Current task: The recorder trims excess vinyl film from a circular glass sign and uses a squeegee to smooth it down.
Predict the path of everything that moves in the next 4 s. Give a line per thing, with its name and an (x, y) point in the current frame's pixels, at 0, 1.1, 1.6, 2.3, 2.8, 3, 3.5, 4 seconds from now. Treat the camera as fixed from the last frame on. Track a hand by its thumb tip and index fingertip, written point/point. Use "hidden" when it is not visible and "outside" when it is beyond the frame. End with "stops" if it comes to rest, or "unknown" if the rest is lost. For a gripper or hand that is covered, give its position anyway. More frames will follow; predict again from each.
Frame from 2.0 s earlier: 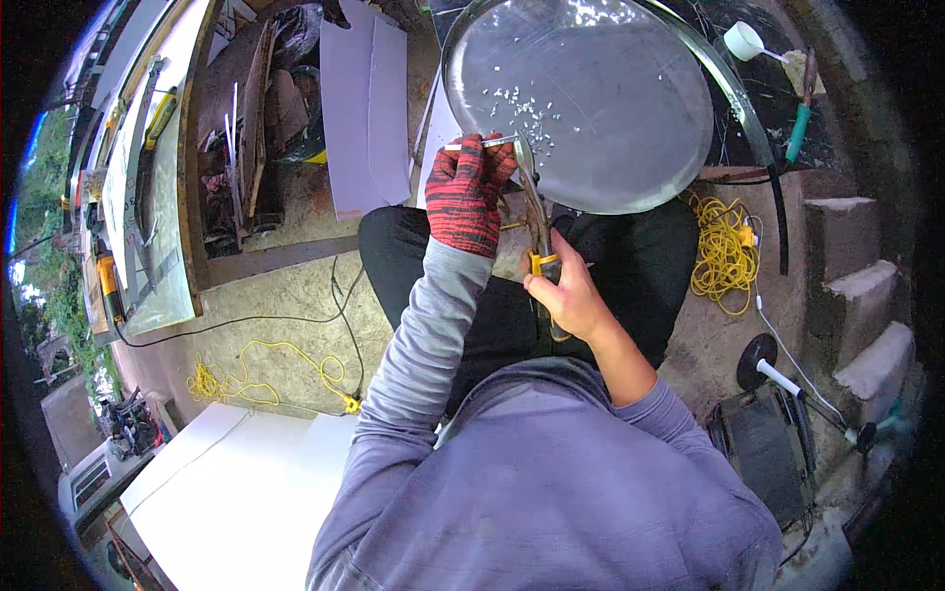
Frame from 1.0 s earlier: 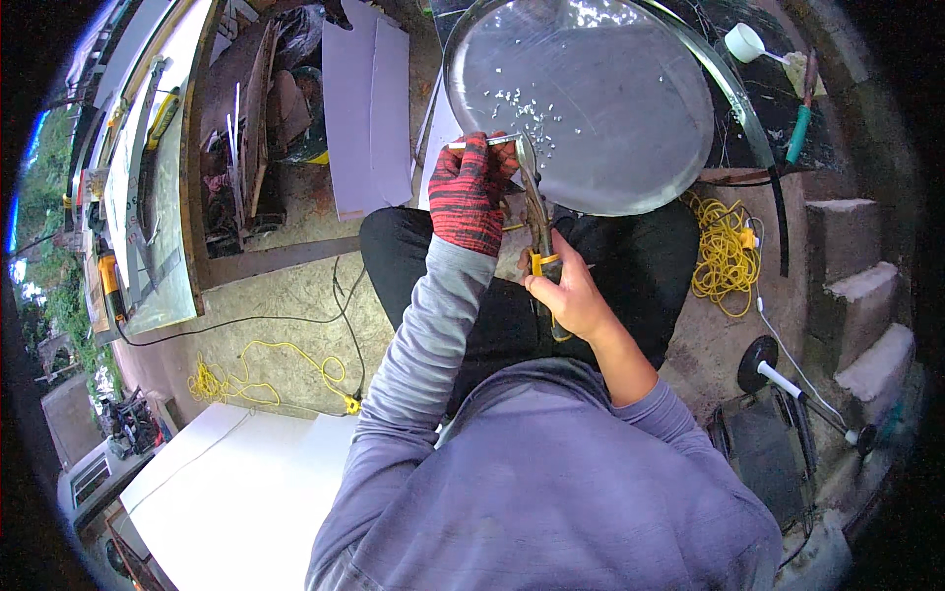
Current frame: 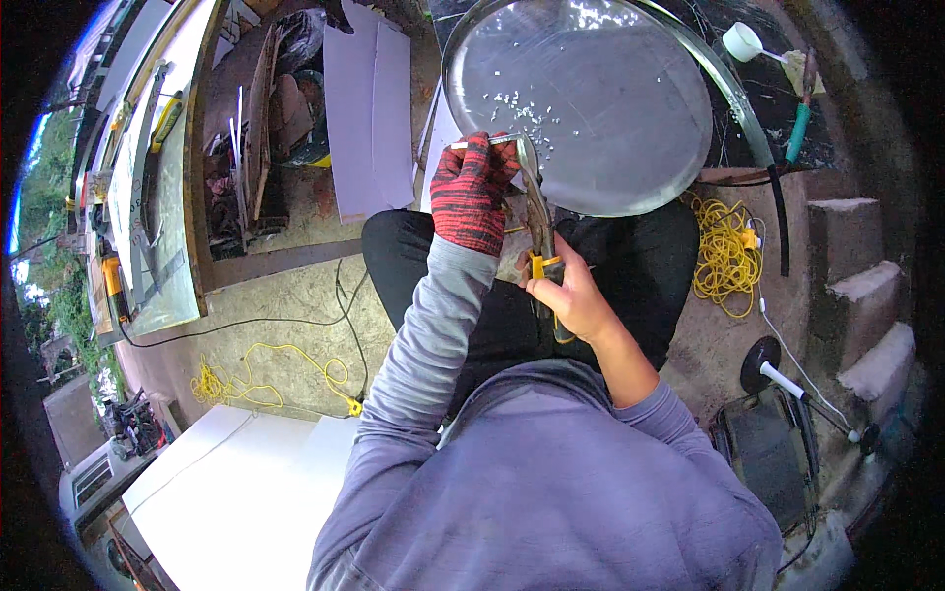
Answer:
right hand: (528, 281)/(527, 262) (528, 280)/(527, 260) (528, 278)/(528, 259) (531, 269)/(532, 249) (531, 278)/(530, 259) (533, 278)/(529, 253) (529, 267)/(529, 243) (530, 274)/(530, 253)

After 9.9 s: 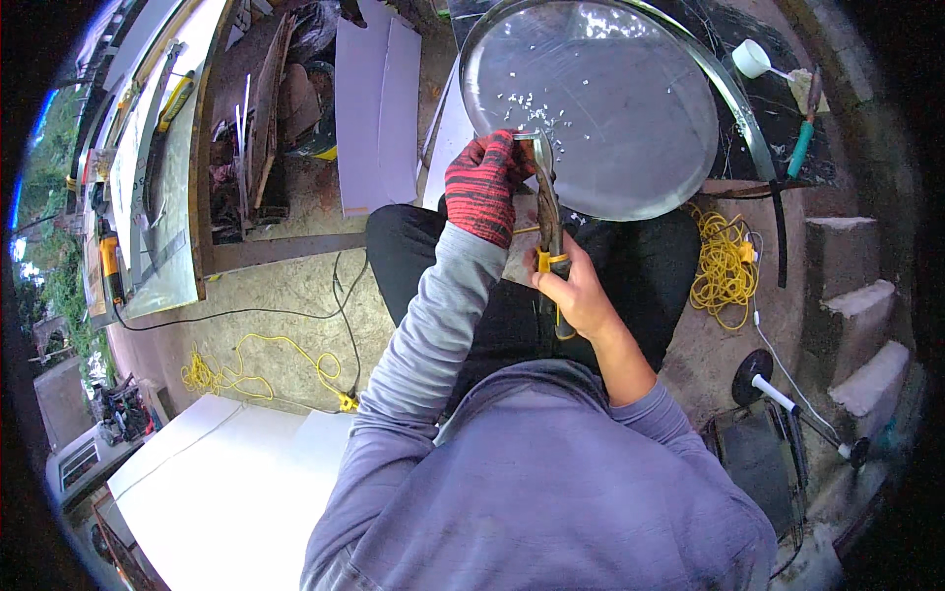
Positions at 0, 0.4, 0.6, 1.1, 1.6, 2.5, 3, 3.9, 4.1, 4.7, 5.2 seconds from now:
left hand: (500, 131)/(511, 137) (505, 134)/(514, 139) (508, 134)/(517, 141) (505, 136)/(515, 139) (508, 136)/(515, 141) stops

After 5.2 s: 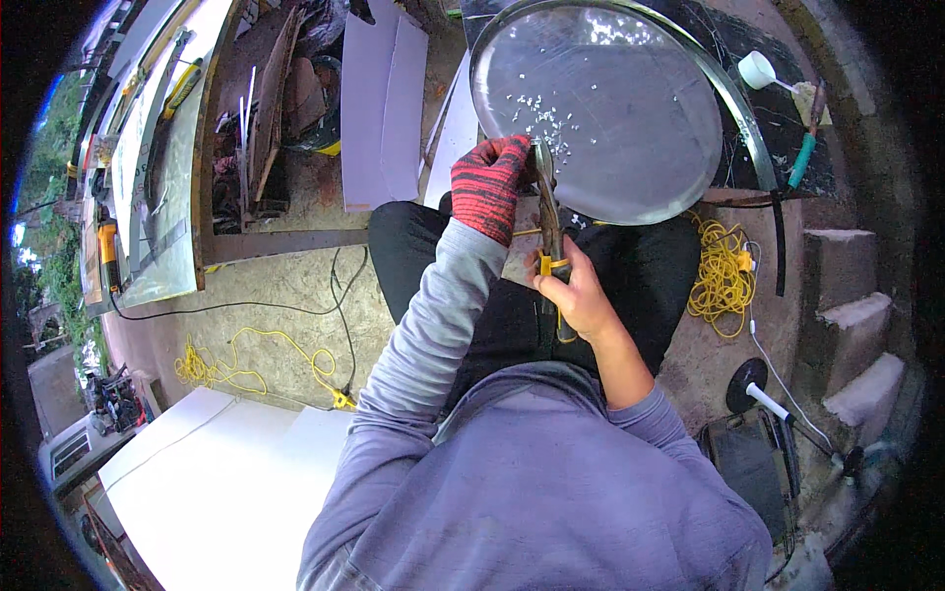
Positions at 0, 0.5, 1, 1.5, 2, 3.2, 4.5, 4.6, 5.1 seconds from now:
right hand: (536, 276)/(535, 254) (532, 268)/(535, 235) (532, 268)/(533, 246) (535, 276)/(533, 241) (531, 267)/(536, 238) (533, 270)/(535, 239) (537, 273)/(539, 236) (538, 273)/(540, 238) (539, 267)/(543, 230)

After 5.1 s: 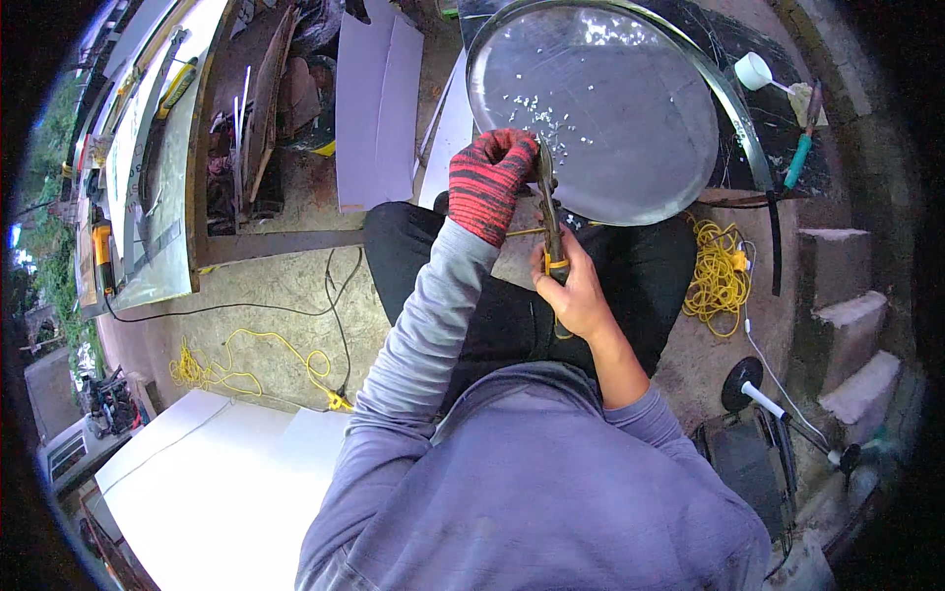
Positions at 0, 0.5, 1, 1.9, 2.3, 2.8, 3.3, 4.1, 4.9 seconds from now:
left hand: (528, 143)/(529, 141) (532, 143)/(530, 142) (537, 143)/(535, 139) (538, 144)/(536, 142) (535, 142)/(533, 140) (539, 140)/(536, 139) (523, 127)/(527, 131) (512, 135)/(520, 122) (523, 151)/(537, 126)
right hand: (535, 268)/(539, 230) (539, 271)/(543, 234) (540, 271)/(539, 237) (538, 277)/(536, 254) (541, 271)/(542, 237) (539, 262)/(537, 233) (554, 273)/(545, 240) (547, 292)/(540, 242) (548, 287)/(543, 244)

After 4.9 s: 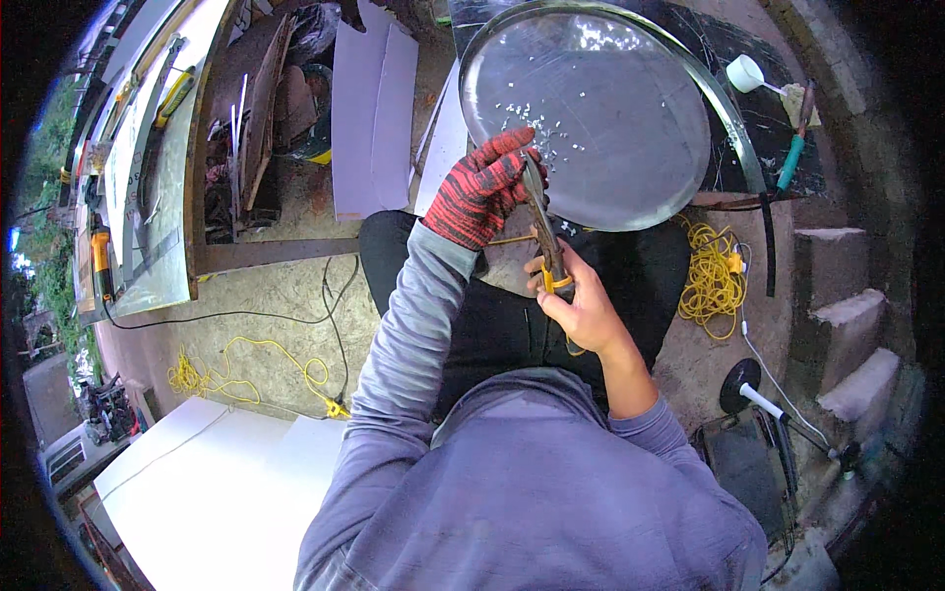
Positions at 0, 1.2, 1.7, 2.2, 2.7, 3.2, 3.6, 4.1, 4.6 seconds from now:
yellow-handled tin snips: (548, 245) (550, 247) (547, 243) (544, 243) (548, 241) (550, 237) (574, 237) (602, 247) (594, 259)
left hand: (514, 160)/(527, 134) (531, 160)/(537, 143) (531, 157)/(532, 138) (527, 160)/(535, 139) (532, 157)/(538, 139) (534, 155)/(539, 136) (534, 137)/(531, 114) (527, 122)/(539, 98) (477, 113)/(481, 85)
right hand: (541, 294)/(535, 251) (534, 285)/(533, 257) (530, 278)/(532, 264) (530, 290)/(520, 254) (532, 283)/(531, 266) (537, 277)/(531, 249) (560, 284)/(544, 237) (585, 293)/(572, 238) (576, 291)/(565, 238)

